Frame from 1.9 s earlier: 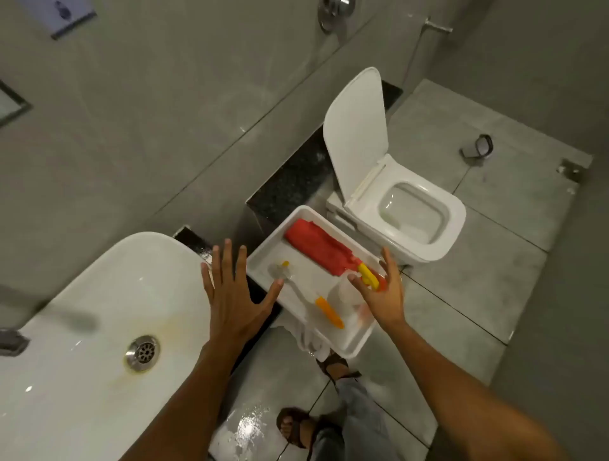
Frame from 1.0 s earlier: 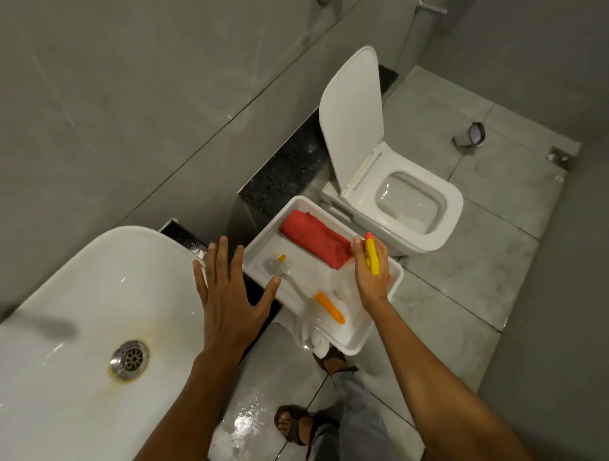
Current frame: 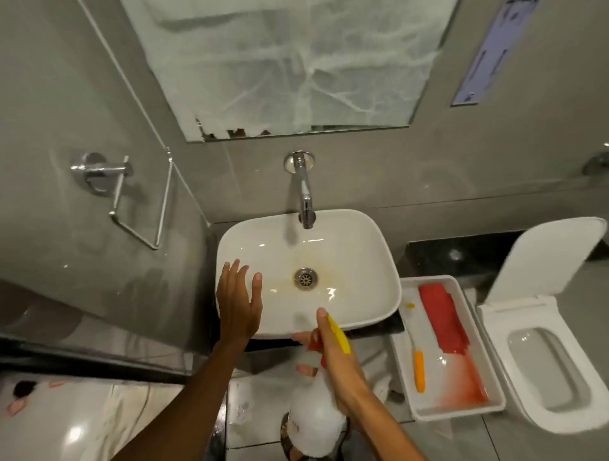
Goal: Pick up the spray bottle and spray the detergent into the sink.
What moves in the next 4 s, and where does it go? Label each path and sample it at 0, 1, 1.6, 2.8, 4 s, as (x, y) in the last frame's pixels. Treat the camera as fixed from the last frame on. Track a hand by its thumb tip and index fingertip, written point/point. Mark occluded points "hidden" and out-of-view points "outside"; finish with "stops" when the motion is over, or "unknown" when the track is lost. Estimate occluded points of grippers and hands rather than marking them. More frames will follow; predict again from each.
white spray bottle with yellow and red trigger: (318, 395) (354, 399) (320, 426) (350, 420) (461, 358)
left hand: (258, 277)/(249, 272) (259, 280)/(245, 272) (253, 279)/(242, 273) (252, 279)/(242, 275) (432, 301)/(407, 261)
right hand: (322, 311)/(305, 316) (368, 316)/(356, 338) (314, 331)/(306, 357) (341, 326)/(339, 351) (465, 329)/(464, 329)

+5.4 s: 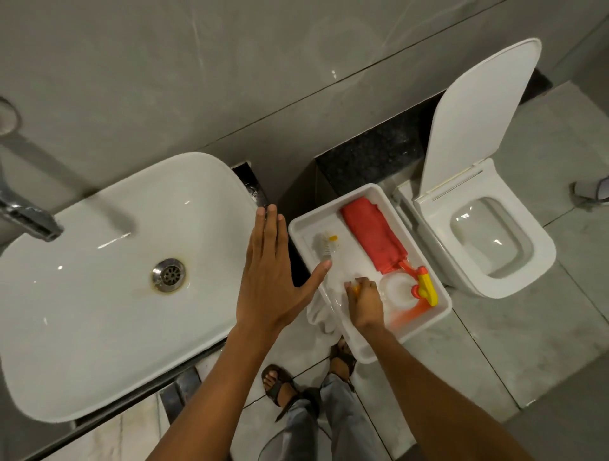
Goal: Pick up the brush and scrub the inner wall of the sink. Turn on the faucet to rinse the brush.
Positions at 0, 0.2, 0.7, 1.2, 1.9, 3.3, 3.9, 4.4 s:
scrub brush with orange handle: (345, 278) (363, 262) (158, 373) (151, 297) (147, 368) (92, 323) (137, 385) (147, 331)
left hand: (326, 259)/(277, 212) (311, 255)/(277, 211) (33, 327)/(38, 307) (10, 342)/(29, 322) (9, 344)/(35, 329) (7, 342)/(32, 328) (39, 336)/(37, 333) (23, 199)/(5, 247)
right hand: (351, 282)/(355, 284) (365, 276)/(364, 282) (149, 404)/(160, 399) (136, 317)/(165, 304) (153, 393)/(161, 396) (74, 352)/(97, 344) (138, 426)/(137, 437) (116, 367)/(161, 358)

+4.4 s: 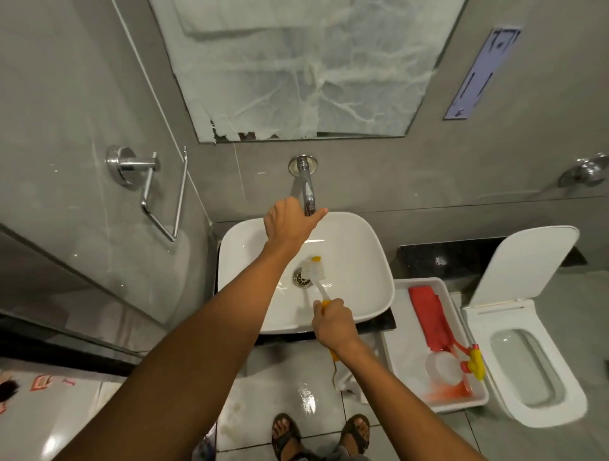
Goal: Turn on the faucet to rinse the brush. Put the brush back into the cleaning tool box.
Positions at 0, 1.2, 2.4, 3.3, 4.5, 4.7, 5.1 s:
scrub brush with orange handle: (323, 294) (320, 282) (325, 284) (323, 287) (376, 281) (428, 293) (421, 322)
left hand: (325, 208)/(300, 223) (314, 221)/(304, 223) (316, 217)/(304, 223) (319, 217)/(307, 218) (327, 220)/(318, 251) (369, 240)/(357, 258) (421, 287)/(394, 254)
right hand: (319, 300)/(329, 310) (318, 292)/(326, 300) (324, 289)/(324, 305) (323, 295)/(324, 313) (378, 291)/(374, 305) (431, 303)/(422, 310) (424, 328)/(419, 335)

